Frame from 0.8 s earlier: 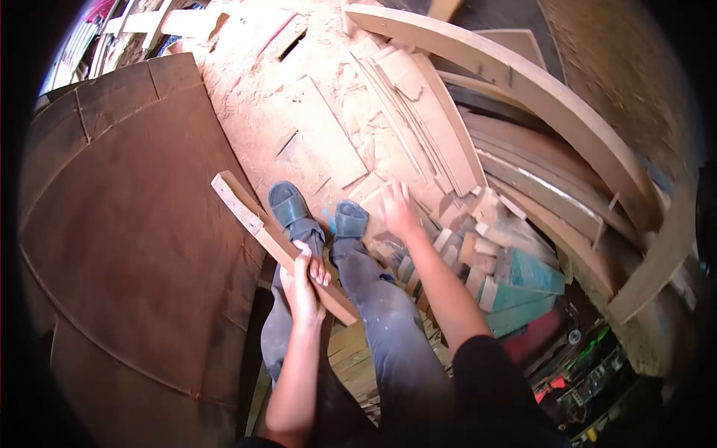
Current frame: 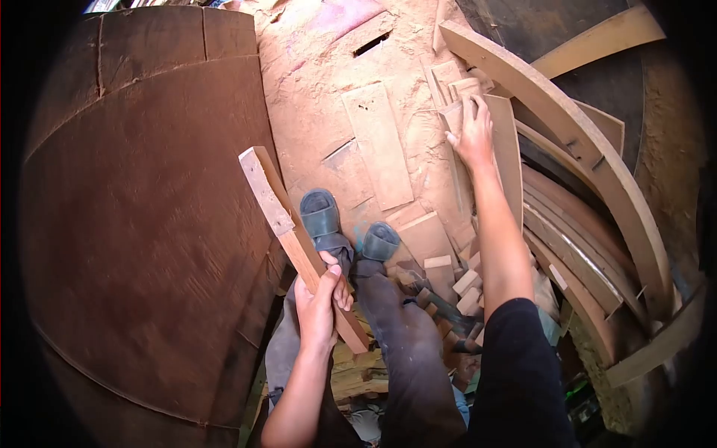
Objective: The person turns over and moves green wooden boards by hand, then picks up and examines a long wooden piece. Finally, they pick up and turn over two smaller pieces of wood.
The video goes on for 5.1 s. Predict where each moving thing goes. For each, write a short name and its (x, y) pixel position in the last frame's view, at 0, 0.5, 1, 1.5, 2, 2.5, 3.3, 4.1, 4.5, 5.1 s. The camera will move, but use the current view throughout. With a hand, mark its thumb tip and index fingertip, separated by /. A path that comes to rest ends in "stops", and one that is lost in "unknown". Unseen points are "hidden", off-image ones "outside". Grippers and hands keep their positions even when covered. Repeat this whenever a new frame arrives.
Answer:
long wooden sanding stick: (303, 251) (317, 257) (338, 253) (353, 249) (347, 250) (326, 251) (324, 256) (335, 258) (339, 260) (334, 270)
dusty dark wooden board: (467, 159) (479, 157) (483, 162) (469, 164) (461, 170) (458, 168) (486, 160) stops
pale wide wooden plank: (378, 144) (378, 144) (378, 144) (378, 144) (378, 144) (378, 144) (378, 144) (403, 151) (401, 146) (416, 116)
left hand: (336, 265)/(332, 260) (348, 271)/(346, 266) (366, 265)/(362, 260) (379, 261)/(374, 256) (373, 262)/(367, 257) (352, 265)/(349, 260) (348, 264)/(346, 262) (360, 262)/(360, 257) (363, 265)/(364, 259) (358, 271)/(358, 270)
right hand: (450, 132)/(465, 94) (460, 165)/(474, 146) (455, 175)/(488, 156) (470, 168)/(495, 149) (457, 176)/(479, 159) (449, 177)/(478, 153) (418, 174)/(442, 151) (419, 179)/(402, 176) (407, 182)/(403, 181) (431, 161)/(441, 152)

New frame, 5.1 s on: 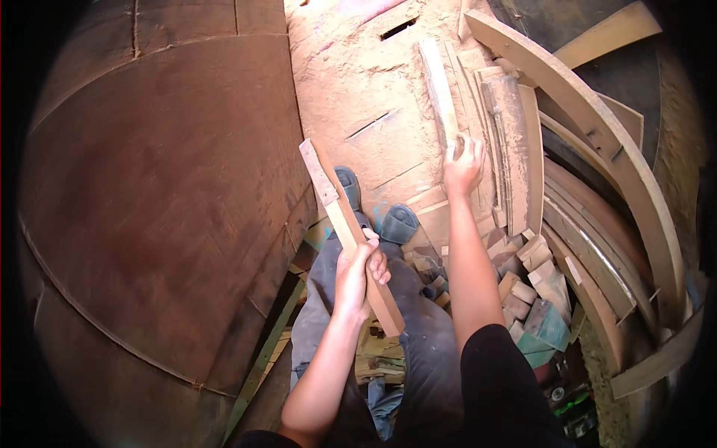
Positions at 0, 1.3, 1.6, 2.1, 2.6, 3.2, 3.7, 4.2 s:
long wooden sanding stick: (351, 237) (439, 322) (433, 349) (487, 409) (373, 387) (543, 425) outside outside
pale wide wooden plank: (440, 99) (446, 114) (446, 114) (446, 114) (446, 114) (446, 114) (446, 114) hidden
left hand: (374, 240)/(374, 239) (221, 271)/(312, 208) (211, 282)/(315, 211) (166, 340)/(257, 250) (165, 362)/(238, 264) (70, 320)/(121, 199) unknown
right hand: (454, 143)/(464, 135) (425, 387)/(436, 366) (425, 403)/(437, 376) outside/(419, 436) (401, 429)/(398, 416) outside outside unknown

